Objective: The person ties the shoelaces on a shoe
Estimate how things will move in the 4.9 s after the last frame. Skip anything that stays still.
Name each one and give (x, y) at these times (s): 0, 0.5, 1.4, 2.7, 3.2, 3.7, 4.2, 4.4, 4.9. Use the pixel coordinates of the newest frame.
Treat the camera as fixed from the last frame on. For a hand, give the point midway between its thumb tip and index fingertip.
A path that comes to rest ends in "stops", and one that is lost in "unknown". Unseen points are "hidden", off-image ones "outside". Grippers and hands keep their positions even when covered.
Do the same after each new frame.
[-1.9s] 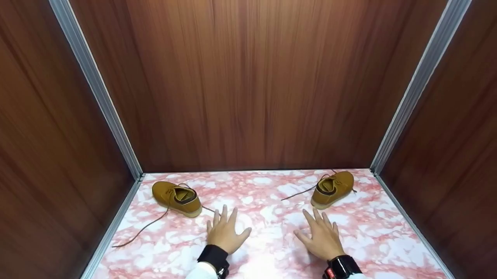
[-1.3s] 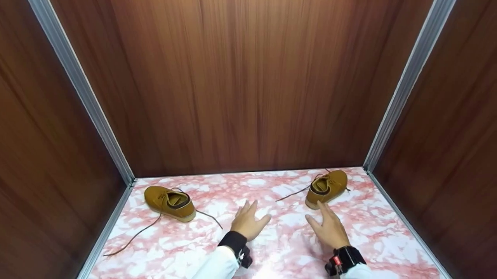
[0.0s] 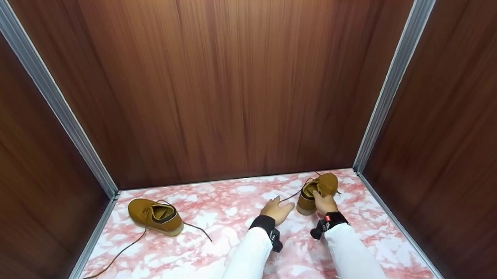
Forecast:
tan suede shoe: (318, 191) (317, 191) (316, 192) (264, 225) (255, 244) (251, 253) (249, 256) stops
brown shoelace: (310, 182) (310, 180) (313, 183) (264, 216) (255, 234) (251, 247) (249, 251) stops
left hand: (290, 197) (291, 196) (293, 202) (265, 224) (254, 242) (248, 252) (246, 255) stops
right hand: (321, 192) (317, 196) (325, 200) (278, 236) (269, 247) (266, 257) (262, 260) stops

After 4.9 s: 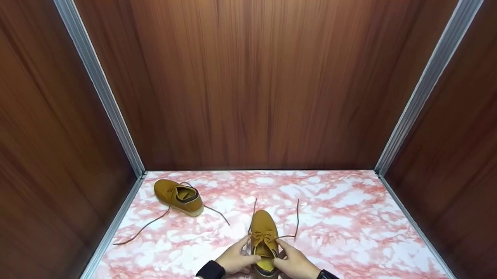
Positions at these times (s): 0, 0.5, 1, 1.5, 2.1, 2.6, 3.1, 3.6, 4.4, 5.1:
left hand: (260, 242) (259, 239) (255, 228) (253, 219) (254, 214) (257, 215) (257, 217) (259, 215) (269, 204) (265, 212)
right hand: (277, 246) (278, 243) (284, 237) (289, 231) (294, 228) stops

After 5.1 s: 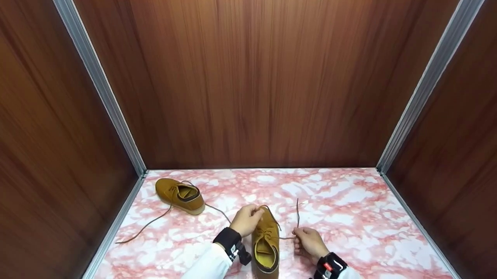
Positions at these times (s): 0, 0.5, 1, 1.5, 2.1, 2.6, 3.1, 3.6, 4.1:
brown shoelace: (268, 232) (268, 232) (273, 230) (277, 226) (278, 223) (276, 221) (275, 220) (277, 224) (278, 224)
left hand: (266, 211) (265, 209) (267, 211) (271, 215) (276, 220) (279, 222) (277, 222) (275, 219) (273, 219)
right hand: (296, 228) (300, 220) (299, 212) (294, 205) (283, 199) (280, 192) (280, 195) (289, 199) (294, 222)

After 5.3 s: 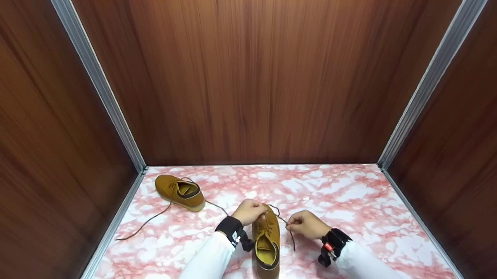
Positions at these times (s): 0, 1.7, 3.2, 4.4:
brown shoelace: (274, 217) (267, 216) (265, 224) (262, 224)
left hand: (270, 209) (267, 210) (260, 218) (260, 220)
right hand: (291, 226) (275, 212) (280, 220) (273, 221)

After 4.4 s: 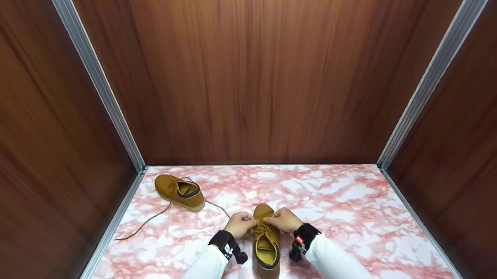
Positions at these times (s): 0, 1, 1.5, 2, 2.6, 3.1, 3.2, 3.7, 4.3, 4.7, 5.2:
left hand: (260, 220) (261, 220) (261, 220) (260, 217) (259, 212) (259, 207) (257, 205) (252, 197) (250, 196) (251, 199) (251, 200)
right hand: (273, 220) (273, 220) (275, 217) (283, 205) (297, 194) (297, 194) (294, 195) (288, 198) (296, 195) (292, 197) (292, 193)

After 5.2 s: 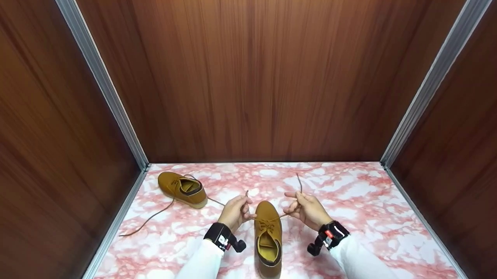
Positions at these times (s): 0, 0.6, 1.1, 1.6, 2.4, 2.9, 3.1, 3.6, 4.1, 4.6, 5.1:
brown shoelace: (268, 221) (269, 223) (268, 226) stops
left hand: (253, 197) (253, 199) (249, 201) (246, 206) (244, 211) (244, 211) (244, 210) (245, 209) (245, 212) (246, 222) (249, 220)
right hand: (294, 191) (298, 190) (301, 193) (305, 197) (305, 201) (303, 205) (300, 207) (300, 211) (304, 210) stops

